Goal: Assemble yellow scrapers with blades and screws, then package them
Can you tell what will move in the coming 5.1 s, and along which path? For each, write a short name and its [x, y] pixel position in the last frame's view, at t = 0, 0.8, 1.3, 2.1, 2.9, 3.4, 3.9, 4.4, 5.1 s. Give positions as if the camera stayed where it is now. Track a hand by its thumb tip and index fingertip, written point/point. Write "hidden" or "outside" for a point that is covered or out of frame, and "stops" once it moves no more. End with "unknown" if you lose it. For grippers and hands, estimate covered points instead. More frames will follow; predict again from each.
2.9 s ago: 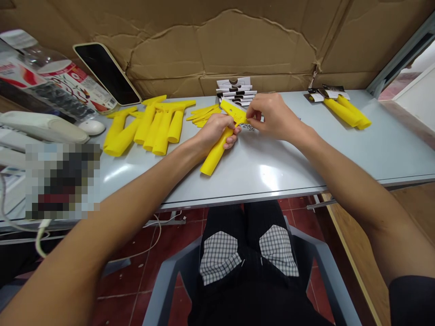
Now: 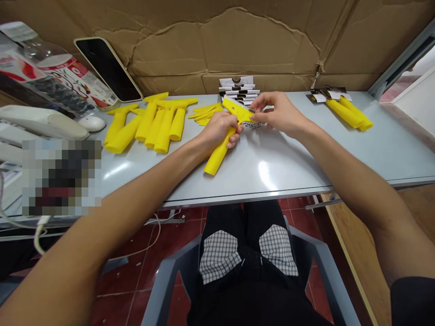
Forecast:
small purple and red screwdriver: hidden hidden [281, 111] [282, 112] [270, 116] [268, 115] [270, 114] [268, 112] [265, 104]
right hand: [246, 119]/[252, 112] [244, 117]/[252, 110] [282, 114]/[284, 108] [287, 117]/[283, 113] [268, 125]/[265, 120] [268, 124]/[263, 117] [268, 124]/[261, 115] [266, 119]/[258, 116] [263, 106]/[261, 107]

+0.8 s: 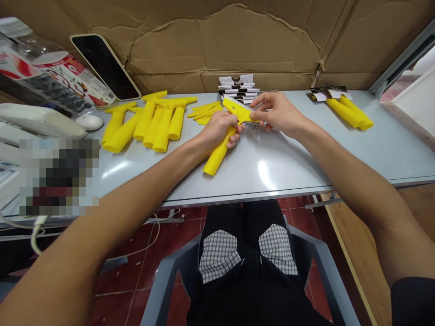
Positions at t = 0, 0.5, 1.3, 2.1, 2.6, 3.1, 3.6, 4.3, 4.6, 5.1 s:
small purple and red screwdriver: hidden [281, 110] [282, 111] [269, 115] [268, 114] [269, 113] [267, 111] [265, 102] [266, 101] [267, 104]
right hand: [243, 116]/[252, 109] [282, 113]/[284, 107] [287, 116]/[283, 112] [268, 124]/[265, 119] [268, 123]/[263, 116] [268, 123]/[261, 114] [265, 118]/[258, 115] [263, 105]/[261, 106] [263, 110]/[260, 105] [254, 108]/[271, 109]

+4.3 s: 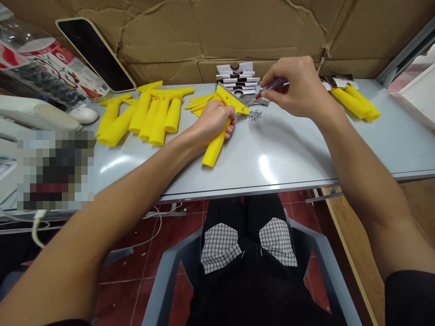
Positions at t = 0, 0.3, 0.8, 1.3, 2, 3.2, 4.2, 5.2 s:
right hand: [263, 94]/[261, 95] [263, 100]/[260, 94] [254, 97]/[272, 98] [260, 95]/[276, 96] [260, 99]/[273, 95] [262, 100]/[268, 95] [263, 96]/[272, 98] [264, 100]/[268, 97]

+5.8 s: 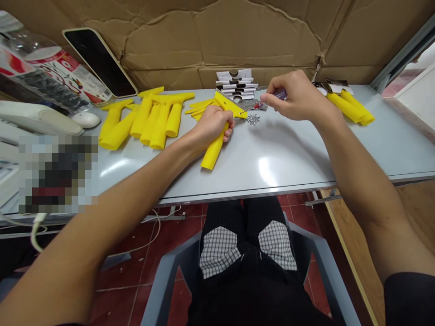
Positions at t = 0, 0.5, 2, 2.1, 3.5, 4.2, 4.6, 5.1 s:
yellow scraper with blade: [224, 129] [224, 129] [224, 129] [224, 129] [217, 113] [220, 118] stops
small purple and red screwdriver: [266, 101] [266, 100] [263, 105] [262, 105] [285, 91] [286, 100] stops
left hand: [235, 121]/[229, 115] [233, 123]/[228, 114] [236, 122]/[229, 116] [235, 124]/[229, 118] [232, 85]/[224, 98] [237, 93]/[224, 107] stops
right hand: [259, 101]/[271, 105] [258, 102]/[268, 104] [254, 112]/[262, 112] [253, 111]/[265, 113] [283, 99]/[279, 91] [288, 108]/[283, 102] [287, 108]/[283, 104] [282, 108]/[283, 104]

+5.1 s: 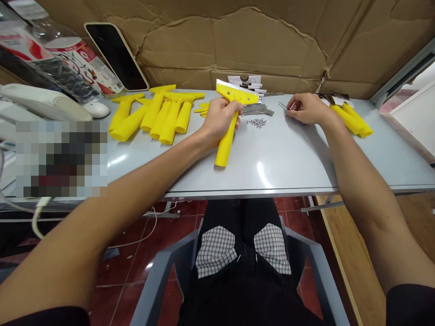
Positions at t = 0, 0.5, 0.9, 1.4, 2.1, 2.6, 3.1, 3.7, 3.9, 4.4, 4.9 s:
yellow scraper with blade: [231, 120] [231, 123] [231, 123] [239, 118] [254, 122] [272, 118] [272, 124] [271, 126] [272, 124] [260, 139] [259, 142]
right hand: [287, 115]/[288, 112] [278, 111]/[278, 110] [256, 125]/[264, 130] [228, 129]/[242, 130] [243, 106]/[255, 111] [260, 110]/[274, 109] [261, 117]/[270, 117] [261, 122]/[271, 119] [263, 122]/[271, 119] [248, 137]/[258, 134] [244, 138]/[254, 138]

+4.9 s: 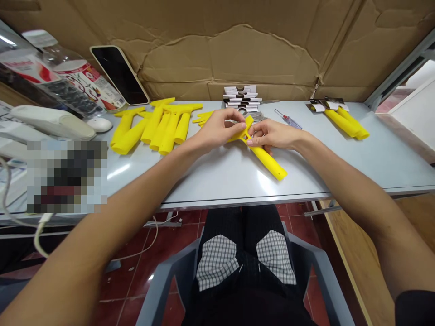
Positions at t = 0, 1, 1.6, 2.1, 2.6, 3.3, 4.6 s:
left hand: [245, 126]/[242, 125] [242, 127]/[241, 118] [242, 129]/[241, 118] [238, 130]/[241, 117] [235, 129]/[244, 127] [244, 127]/[240, 116] [245, 127]/[240, 119]

